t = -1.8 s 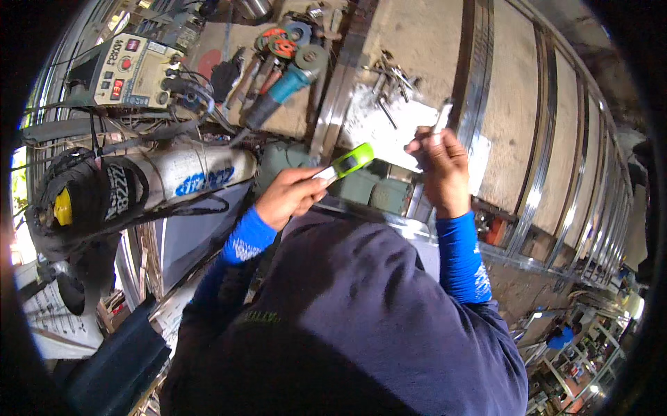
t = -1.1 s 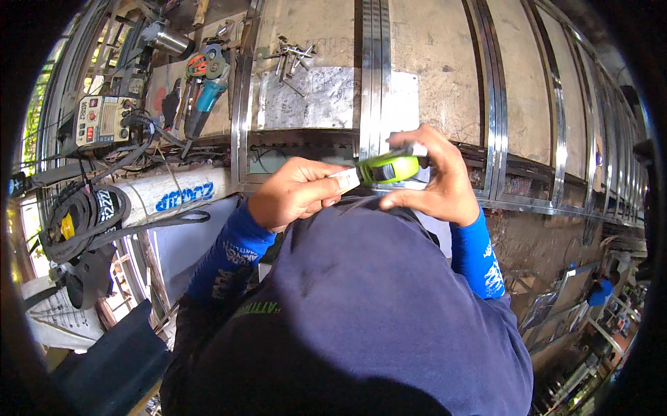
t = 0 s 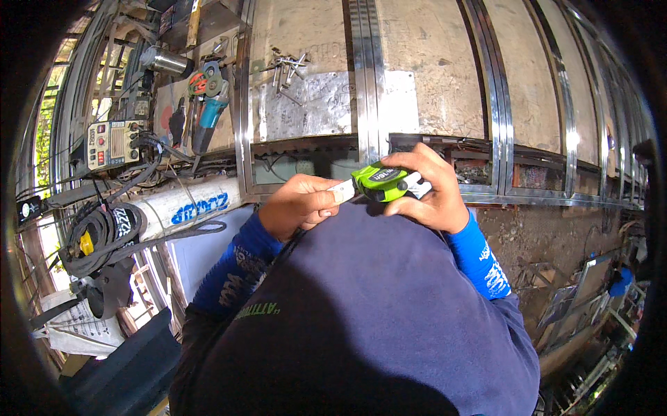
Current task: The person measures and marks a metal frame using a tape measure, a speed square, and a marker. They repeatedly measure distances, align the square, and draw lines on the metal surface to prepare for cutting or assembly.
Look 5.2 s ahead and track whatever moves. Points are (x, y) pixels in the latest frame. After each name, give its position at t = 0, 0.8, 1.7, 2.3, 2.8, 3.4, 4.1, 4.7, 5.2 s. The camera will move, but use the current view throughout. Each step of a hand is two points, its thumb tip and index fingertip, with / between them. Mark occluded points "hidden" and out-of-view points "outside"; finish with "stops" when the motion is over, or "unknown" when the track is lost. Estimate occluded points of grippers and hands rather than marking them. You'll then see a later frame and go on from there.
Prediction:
green tape measure: (381, 181) (380, 169) (381, 171) (380, 170) (381, 171) (382, 171) (352, 167) (323, 76) (319, 44)
white marker pen: (417, 185) (454, 160) (398, 207) (395, 206) (402, 207) (405, 207) (361, 139) (299, 62) (187, 101)
small metal latch piece: (340, 193) (340, 186) (343, 190) (343, 189) (344, 190) (345, 190) (310, 186) (233, 197) hidden
left hand: (337, 197)/(351, 199) (336, 190)/(353, 183) (341, 192)/(357, 186) (339, 193)/(355, 188) (339, 195)/(357, 189) (340, 195)/(357, 189) (317, 194)/(324, 180) (237, 197)/(240, 188) (211, 195)/(215, 190)
right hand: (387, 201)/(390, 166) (437, 171)/(429, 151) (377, 202)/(391, 205) (375, 203)/(389, 206) (378, 202)/(392, 206) (383, 201)/(393, 204) (344, 185)/(345, 150) (303, 80)/(292, 71) (193, 113)/(190, 110)

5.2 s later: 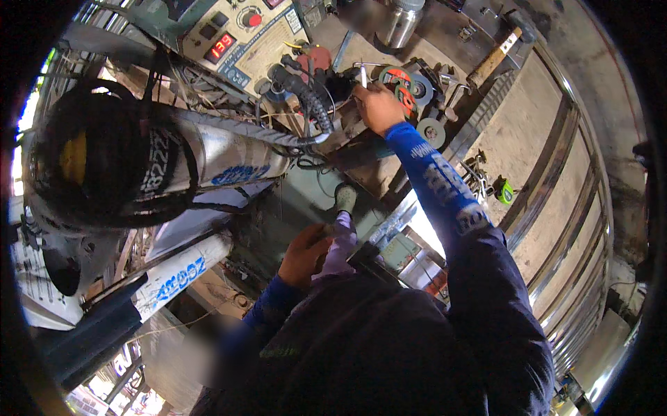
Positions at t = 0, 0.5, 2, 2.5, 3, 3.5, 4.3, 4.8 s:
white marker pen: (364, 79) hidden (354, 53) hidden hidden hidden hidden hidden
metal speed square: hidden hidden (330, 80) (435, 168) (451, 322) (466, 361) (472, 369) (471, 370)
small metal latch piece: hidden hidden hidden (347, 199) (474, 300) (488, 343) (489, 355) (488, 354)
left hand: (330, 240)/(329, 227) (315, 235)/(313, 227) (315, 226)/(314, 217) (350, 214)/(354, 188) (463, 318)/(475, 285) (475, 356)/(490, 332) (475, 371)/(491, 347) (473, 368)/(490, 347)
right hand: (357, 101)/(356, 92) (345, 109)/(357, 94) (344, 88)/(341, 72) (457, 184)/(450, 184) (475, 324)/(476, 309) (485, 359)/(488, 346) (489, 366)/(488, 358) (489, 368)/(488, 361)

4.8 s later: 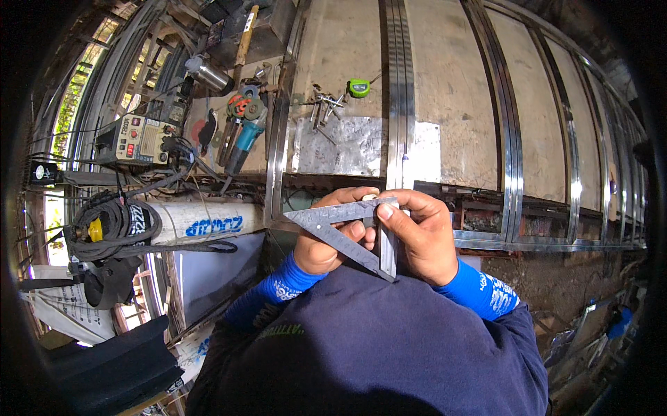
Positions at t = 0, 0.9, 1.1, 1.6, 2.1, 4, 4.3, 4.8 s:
white marker pen: hidden (402, 201) (410, 196) (427, 186) (416, 205) (435, 189) (479, 197) (443, 191)
metal speed square: (354, 229) (352, 213) (352, 213) (352, 215) (358, 218) (368, 221) stops
small metal latch piece: (370, 198) (366, 184) (366, 184) (362, 186) (370, 189) (381, 194) stops
left hand: (359, 227)/(368, 189) (365, 199)/(367, 177) (362, 200)/(364, 176) (360, 197)/(365, 178) (367, 202)/(368, 181) (380, 207)/(376, 187) (384, 208)/(381, 186) (385, 209)/(372, 176)
right hand: (382, 211)/(373, 205) (376, 197)/(371, 189) (376, 197)/(371, 189) (408, 185)/(405, 168) (389, 208)/(386, 190) (408, 211)/(416, 175) (526, 191)/(465, 160) (458, 185)/(435, 182)

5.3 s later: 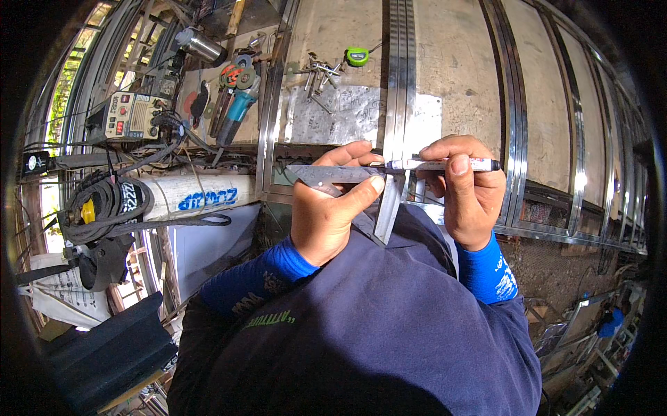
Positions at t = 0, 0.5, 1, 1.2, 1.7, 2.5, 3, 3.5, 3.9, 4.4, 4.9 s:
white marker pen: (443, 164) (468, 168) (410, 180) (436, 165) (435, 165) (435, 165) (435, 158) (406, 150) (410, 152) (459, 151) (415, 129)
metal speed square: (360, 193) (360, 193) (348, 186) (376, 152) (468, 105) (468, 111) stops
small metal latch piece: (376, 165) (375, 165) (358, 154) (346, 177) (357, 188) (371, 165) (346, 156) (332, 133) (351, 93) stops
left hand: (378, 183)/(365, 146) (378, 182)/(367, 146) (358, 167)/(350, 144) (360, 178)/(361, 153) (367, 199)/(365, 172) (360, 178)/(369, 129) (350, 166)/(349, 139) (334, 141)/(334, 126) (354, 100)/(353, 84) (343, 76)/(342, 65) (263, 72)/(262, 71)
right hand: (454, 156)/(427, 154) (488, 160)/(460, 155) (376, 181)/(382, 176) (409, 154)/(410, 153) (488, 112)/(486, 111) (406, 159)/(418, 159) (416, 158)/(422, 149) (392, 146)/(391, 141) (396, 156)/(394, 153) (429, 159)/(434, 151) (402, 132)/(399, 121)

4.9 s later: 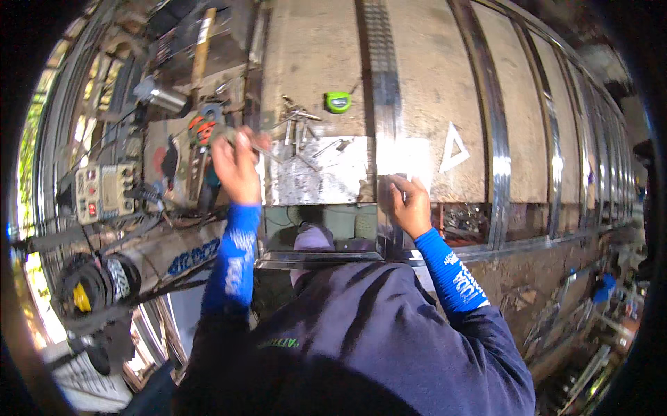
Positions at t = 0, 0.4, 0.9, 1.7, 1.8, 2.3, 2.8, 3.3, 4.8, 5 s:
green tape measure: (337, 102) (333, 100) (366, 150) (413, 264) (415, 260) (403, 250) (442, 267) (436, 266) (423, 247) (441, 229)
white marker pen: (407, 183) (341, 80) (360, 128) (407, 231) (411, 229) (389, 195) (418, 225) (406, 226) hidden hidden
small metal latch piece: (246, 144) (275, 299) (280, 292) (341, 230) (343, 230) (329, 224) (361, 259) (368, 267) (330, 199) (319, 144)
left hand: (242, 138)/(240, 136) (277, 292)/(272, 290) (281, 291)/(277, 282) (344, 231)/(344, 216) (349, 234)/(344, 215) (329, 234)/(325, 197) (359, 253)/(380, 244) (363, 273)/(381, 261) (345, 212)/(338, 191) (325, 147)/(321, 134)
right hand: (395, 187)/(391, 176) (341, 109)/(345, 94) (380, 131)/(364, 135) (399, 259)/(396, 239) (403, 254)/(398, 237) (394, 235)/(385, 224) (427, 264)/(419, 242) (423, 264)/(412, 244) (408, 240)/(408, 226) (426, 222)/(427, 210)

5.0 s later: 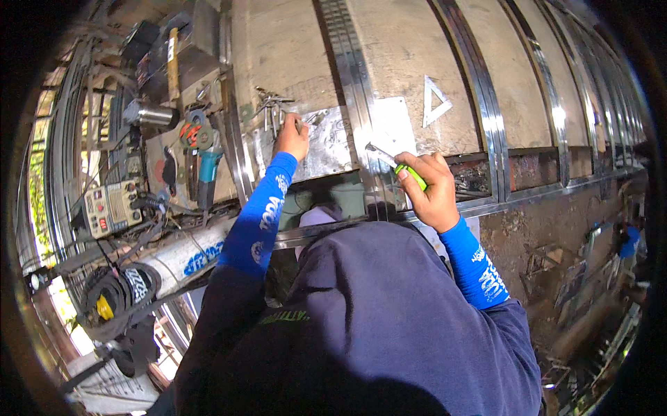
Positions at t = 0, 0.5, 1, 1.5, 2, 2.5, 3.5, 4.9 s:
green tape measure: (412, 176) (424, 157) (407, 174) (411, 198) (406, 184) (411, 203) (400, 222) (381, 205)
white marker pen: hidden (411, 124) (370, 137) (373, 160) (376, 146) (399, 175) (360, 193) (402, 159)
small metal latch piece: (311, 121) (318, 109) (319, 199) (322, 237) (330, 174) (309, 111) stops
small metal latch piece: (298, 124) hidden hidden hidden hidden (296, 111) (337, 232) (344, 228)
left hand: (305, 125)/(299, 114) (329, 119)/(331, 102) (338, 194)/(359, 166) (331, 218)/(351, 184) (332, 176)/(338, 158) (314, 114)/(307, 96) (299, 240)/(352, 208) (340, 233)/(352, 214)
right hand: (402, 175)/(401, 162) (411, 154)/(412, 137) (390, 183)/(377, 151) (394, 206)/(381, 175) (391, 191)/(385, 163) (399, 204)/(400, 188) (390, 231)/(370, 207) (392, 230)/(390, 162)

